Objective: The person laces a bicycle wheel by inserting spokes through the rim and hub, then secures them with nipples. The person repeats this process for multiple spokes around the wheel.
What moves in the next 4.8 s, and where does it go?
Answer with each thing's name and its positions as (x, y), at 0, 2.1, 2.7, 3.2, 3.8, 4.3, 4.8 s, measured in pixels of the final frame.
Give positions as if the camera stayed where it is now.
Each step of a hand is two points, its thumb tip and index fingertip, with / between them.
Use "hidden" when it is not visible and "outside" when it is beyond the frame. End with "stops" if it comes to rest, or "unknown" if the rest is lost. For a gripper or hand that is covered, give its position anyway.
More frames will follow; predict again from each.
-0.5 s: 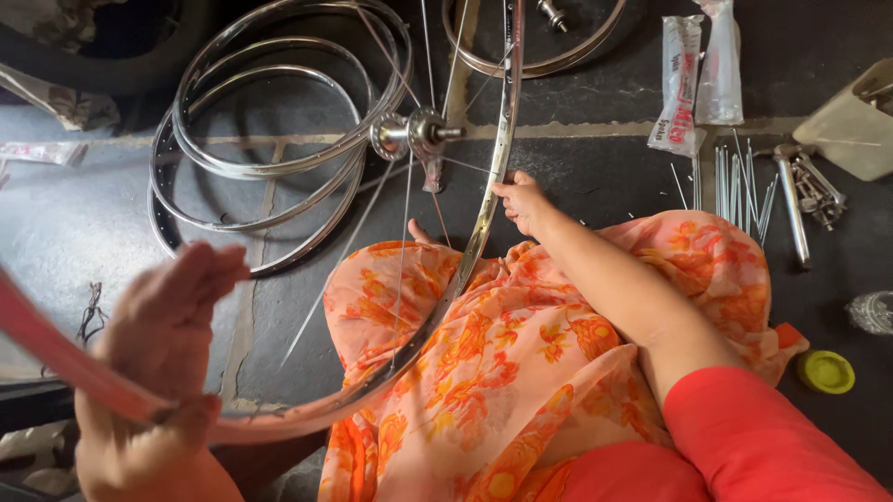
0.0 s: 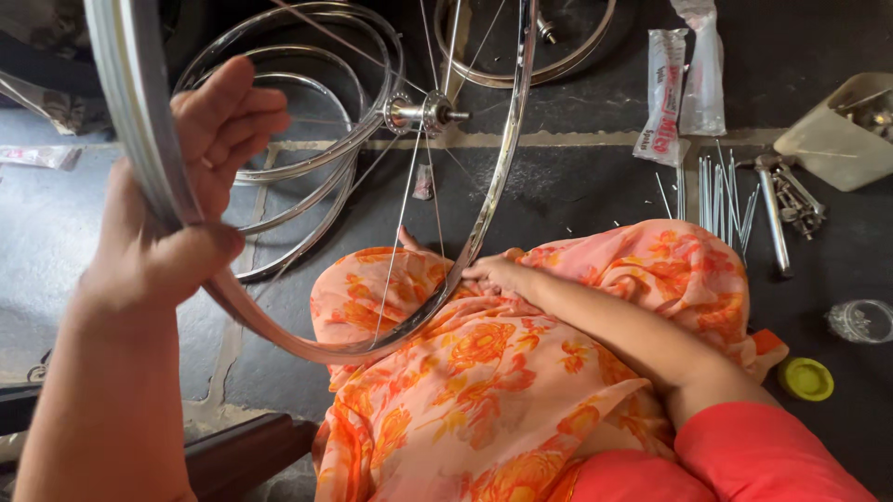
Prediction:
partly laced bicycle wheel with hub: (384, 119) (478, 103) (488, 80) (502, 84) (506, 82) (510, 89) (512, 89)
right hand: (455, 264)/(459, 271) (502, 259)/(500, 245) (505, 255)/(513, 225) (512, 220)/(520, 206) (516, 230)/(520, 222) stops

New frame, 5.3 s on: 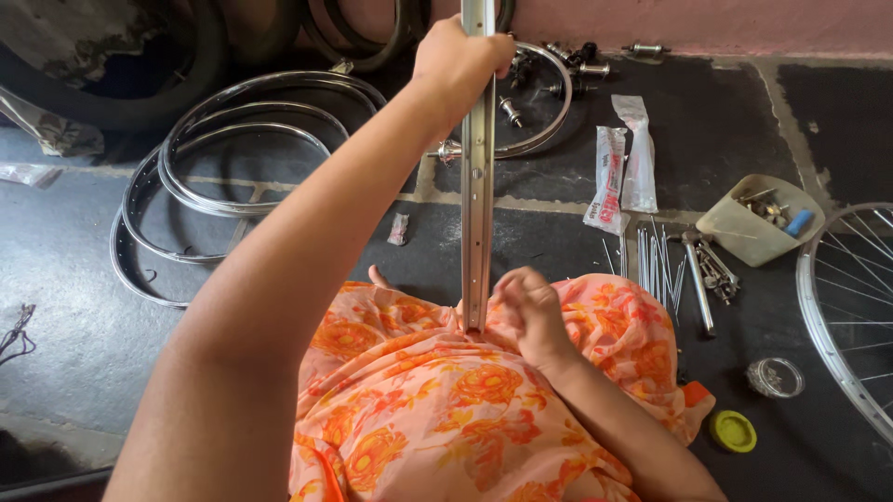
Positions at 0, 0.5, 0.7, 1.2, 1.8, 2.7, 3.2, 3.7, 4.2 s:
partly laced bicycle wheel with hub: (477, 153) (470, 158) (471, 164) (469, 159) (466, 159) (471, 152) (470, 154) (443, 156) (430, 155)
left hand: (500, 58)/(488, 66) (487, 105)/(468, 97) (487, 125)/(470, 113) (486, 155)/(471, 140) (485, 190)/(471, 168) (501, 210)/(487, 183) (502, 210)/(486, 186) (469, 219)/(463, 170) (457, 230)/(455, 157)
right hand: (508, 285)/(503, 285) (538, 278)/(535, 269) (533, 259)/(534, 250) (456, 273)/(481, 242) (481, 273)/(483, 248) (488, 71)/(468, 65) (509, 101)/(508, 75) (484, 154)/(482, 152) (453, 150)/(445, 160)

